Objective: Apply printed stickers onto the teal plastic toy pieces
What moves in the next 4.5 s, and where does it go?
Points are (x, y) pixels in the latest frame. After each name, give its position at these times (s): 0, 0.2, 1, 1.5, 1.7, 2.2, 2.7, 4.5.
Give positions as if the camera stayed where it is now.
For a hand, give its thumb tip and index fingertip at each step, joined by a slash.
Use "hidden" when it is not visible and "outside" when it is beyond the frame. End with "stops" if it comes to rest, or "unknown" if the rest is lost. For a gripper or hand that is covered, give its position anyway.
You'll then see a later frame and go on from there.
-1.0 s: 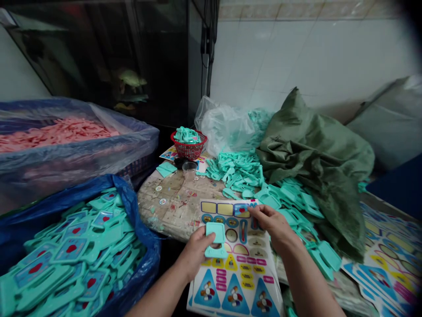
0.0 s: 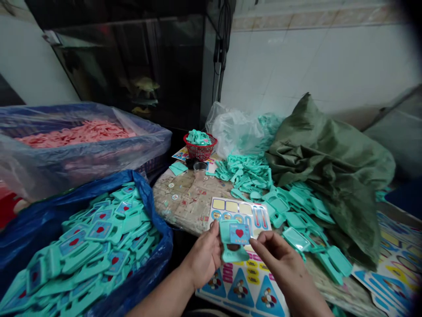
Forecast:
teal plastic toy piece: (233, 240) (234, 245) (234, 248) (235, 249) (235, 249) (234, 250) (234, 250) outside
blue heart sticker: (239, 233) (238, 236) (236, 238) (235, 238) (235, 239) (234, 239) (234, 240) outside
colorful sticker sheet: (241, 261) (241, 261) (241, 261) (241, 261) (241, 261) (241, 261) (241, 261) (241, 252)
left hand: (218, 219)/(238, 223) (218, 221)/(241, 225) (219, 226)/(241, 226) (220, 226)/(241, 229) (223, 230)/(239, 230) (228, 236)/(238, 231) (229, 236)/(238, 232) (212, 267)/(207, 260)
right hand: (252, 240)/(258, 247) (249, 243)/(256, 249) (246, 246)/(253, 251) (246, 245)/(252, 251) (245, 245)/(253, 251) (245, 248)/(253, 253) (245, 249)/(253, 253) outside

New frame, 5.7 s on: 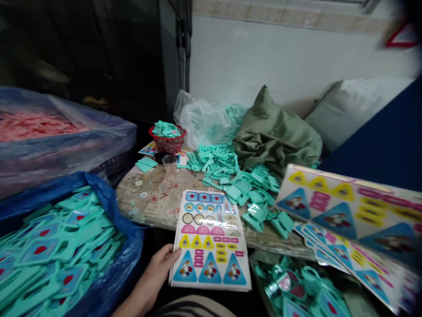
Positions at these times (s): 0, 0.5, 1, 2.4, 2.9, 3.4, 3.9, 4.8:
colorful sticker sheet: hidden hidden (374, 245) (272, 231) stops
teal plastic toy piece: (255, 216) (255, 216) (255, 216) (256, 210) (218, 224) (180, 228) (182, 218) (182, 218)

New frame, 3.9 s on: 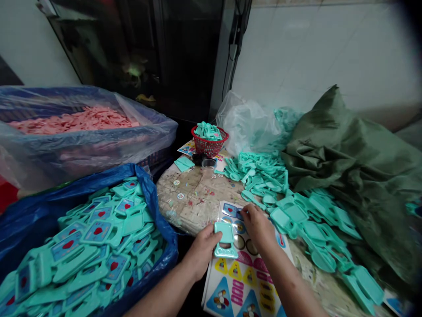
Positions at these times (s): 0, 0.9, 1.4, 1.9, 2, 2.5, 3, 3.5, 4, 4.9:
teal plastic toy piece: (225, 239) (226, 239) (229, 243) (244, 272) (246, 275) (246, 277) (247, 277) (248, 279) (245, 280) (255, 293)
blue heart sticker: (229, 210) (234, 208) (240, 228) (244, 255) (245, 257) (246, 259) (247, 260) (248, 265) (246, 267) (256, 277)
left hand: (228, 232)/(230, 228) (228, 232)/(230, 229) (224, 229)/(230, 227) (227, 237)/(247, 243) (228, 239)/(248, 244) (229, 243)/(250, 247) (232, 246)/(247, 245) (245, 259)/(251, 248) (245, 262)/(251, 252) (258, 284)/(261, 264)
right hand: (245, 210)/(242, 214) (238, 206)/(246, 216) (250, 233)/(255, 242) (257, 265)/(263, 272) (258, 267)/(263, 272) (257, 270)/(263, 273) (258, 270)/(265, 275) (257, 274)/(263, 277) (255, 273)/(262, 278) (257, 278)/(263, 280)

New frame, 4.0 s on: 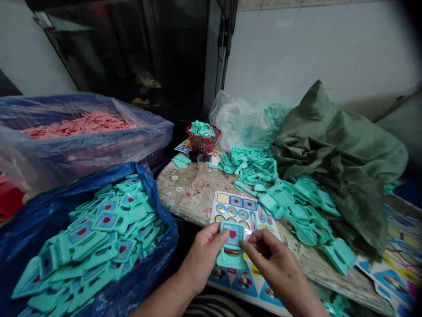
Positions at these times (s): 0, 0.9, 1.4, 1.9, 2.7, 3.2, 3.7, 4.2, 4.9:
teal plastic toy piece: (231, 244) (239, 252) (287, 295) outside hidden hidden hidden hidden hidden
blue heart sticker: (232, 234) (240, 240) (293, 283) outside hidden hidden hidden hidden hidden
teal plastic toy piece: (340, 254) (340, 254) (340, 254) (340, 254) (237, 240) (223, 221) stops
left hand: (231, 231)/(238, 225) (242, 246)/(246, 233) (256, 257)/(262, 267) (255, 263)/(253, 266) (236, 229)/(242, 227) (225, 213)/(226, 214) (227, 213)/(226, 214) (226, 215)/(226, 215) (227, 217)/(226, 216)
right hand: (241, 241)/(248, 246) (243, 244)/(248, 247) (306, 283)/(301, 297) unknown

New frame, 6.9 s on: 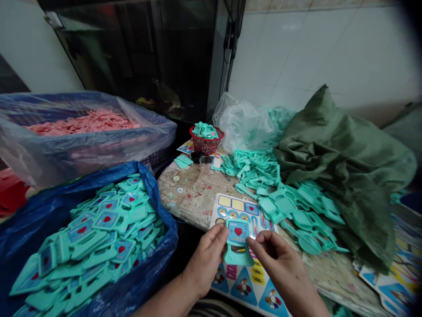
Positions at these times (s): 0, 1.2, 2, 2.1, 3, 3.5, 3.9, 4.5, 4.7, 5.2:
teal plastic toy piece: (237, 241) (244, 254) outside outside hidden hidden hidden hidden hidden hidden
blue heart sticker: (238, 232) (246, 245) outside outside hidden hidden hidden hidden hidden hidden
teal plastic toy piece: hidden hidden hidden hidden (309, 212) (234, 219) (233, 220) (234, 222) stops
blue heart sticker: (251, 209) (251, 209) (251, 209) (251, 209) (251, 209) (251, 209) (251, 207) (254, 205) (269, 205) (256, 211)
right hand: (249, 239)/(256, 246) (253, 254)/(258, 249) unknown

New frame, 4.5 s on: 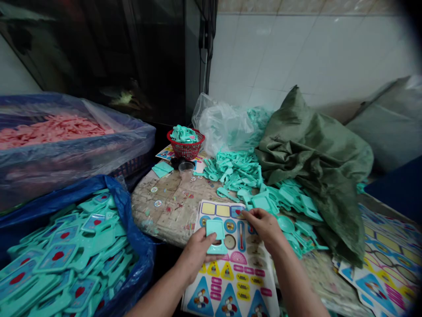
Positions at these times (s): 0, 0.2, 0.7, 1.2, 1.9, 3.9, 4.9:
teal plastic toy piece: (216, 236) (216, 237) (216, 238) (226, 251) (227, 254) (233, 291) outside
blue heart sticker: (237, 212) (251, 213) (237, 222) (227, 240) (224, 244) (237, 271) outside
left hand: (220, 232)/(220, 231) (220, 233)/(220, 234) (216, 232)/(220, 233) (213, 242)/(227, 237) (213, 250)/(226, 244) (230, 280)/(235, 280) outside
right hand: (242, 210)/(248, 217) (248, 204)/(255, 213) (251, 227)/(256, 235) (240, 248)/(244, 252) (238, 255)/(243, 258) (234, 279)/(240, 269) outside

